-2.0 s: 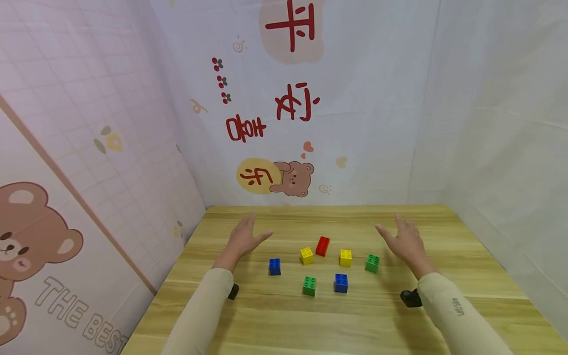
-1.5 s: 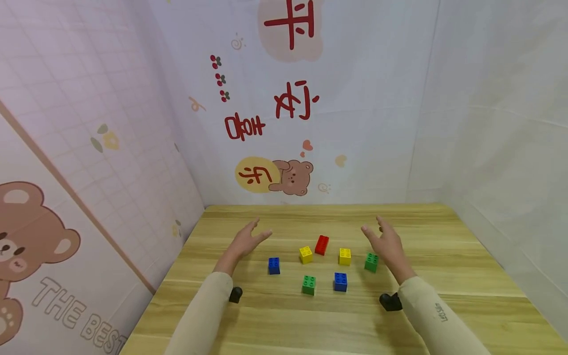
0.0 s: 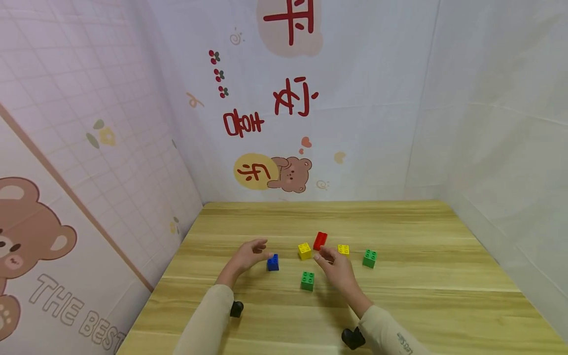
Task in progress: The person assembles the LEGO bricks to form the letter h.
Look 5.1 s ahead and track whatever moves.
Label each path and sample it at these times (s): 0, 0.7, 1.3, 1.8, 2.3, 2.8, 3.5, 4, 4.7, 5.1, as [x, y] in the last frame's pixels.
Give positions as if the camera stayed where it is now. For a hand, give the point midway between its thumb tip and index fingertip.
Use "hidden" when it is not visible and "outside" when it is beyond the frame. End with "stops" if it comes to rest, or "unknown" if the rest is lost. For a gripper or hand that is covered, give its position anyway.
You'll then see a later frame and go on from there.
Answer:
blue square brick: [272, 262] [272, 262] [273, 262] [273, 261] [276, 258] [282, 253] [292, 257] [295, 259] stops
green square brick: [307, 281] [307, 281] [307, 279] [302, 272] [300, 269] [299, 268] [297, 269] [295, 272] stops
left hand: [269, 249] [270, 256] [269, 260] [271, 262] [273, 258] [280, 253] [290, 256] [293, 259] stops
right hand: [317, 254] [310, 274] [310, 279] [304, 273] [302, 271] stops

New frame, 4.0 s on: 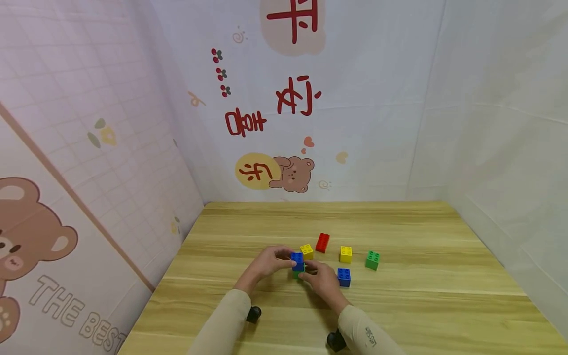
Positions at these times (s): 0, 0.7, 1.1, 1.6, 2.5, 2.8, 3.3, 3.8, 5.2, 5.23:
left hand: [296, 261] [298, 261] [298, 262] [296, 259] [296, 234] [304, 231] [322, 230] [343, 239] [345, 276] [345, 276]
right hand: [301, 272] [301, 271] [301, 271] [304, 270] [315, 250] [333, 240] [359, 233] [383, 235] [380, 258] [380, 258]

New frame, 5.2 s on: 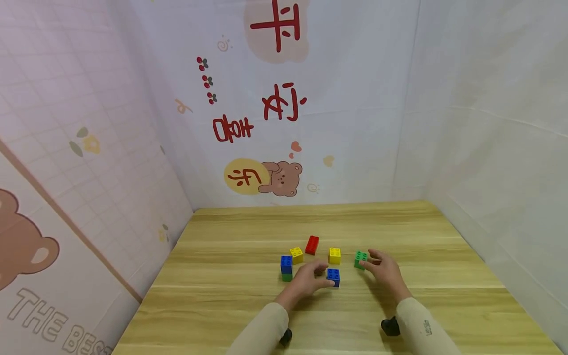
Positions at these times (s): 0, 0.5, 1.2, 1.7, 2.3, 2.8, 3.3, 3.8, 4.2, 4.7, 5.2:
green square brick: [360, 260] [361, 259] [354, 254] [345, 256] [338, 264] stops
right hand: [367, 259] [365, 261] [358, 255] [347, 256] [340, 263] stops

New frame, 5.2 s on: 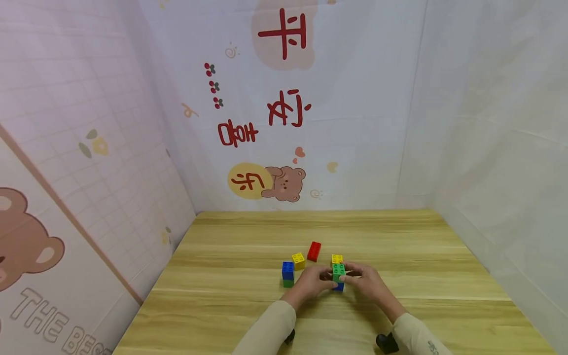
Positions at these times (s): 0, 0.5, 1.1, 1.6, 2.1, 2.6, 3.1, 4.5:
right hand: [341, 273] [341, 273] [344, 265] [342, 253] [338, 239] [320, 233] [310, 245] [311, 258]

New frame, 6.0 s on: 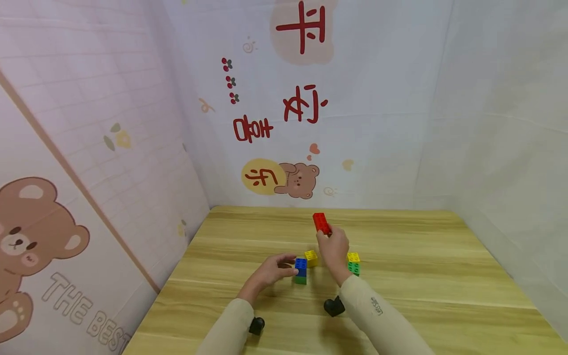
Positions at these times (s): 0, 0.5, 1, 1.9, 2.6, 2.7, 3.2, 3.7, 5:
blue square brick: [301, 266] [300, 267] [306, 267] [329, 266] [335, 268] [334, 268] [336, 270] stops
green square brick: [301, 280] [300, 280] [306, 280] [328, 279] [334, 279] stops
long red brick: [321, 223] [328, 222] [343, 238] [350, 250] [344, 256] stops
left hand: [297, 266] [297, 265] [305, 266] [329, 267] [334, 266] stops
right hand: [325, 229] [334, 228] [351, 242] [357, 253] [351, 260] [350, 260] [348, 262] [349, 263] [355, 268]

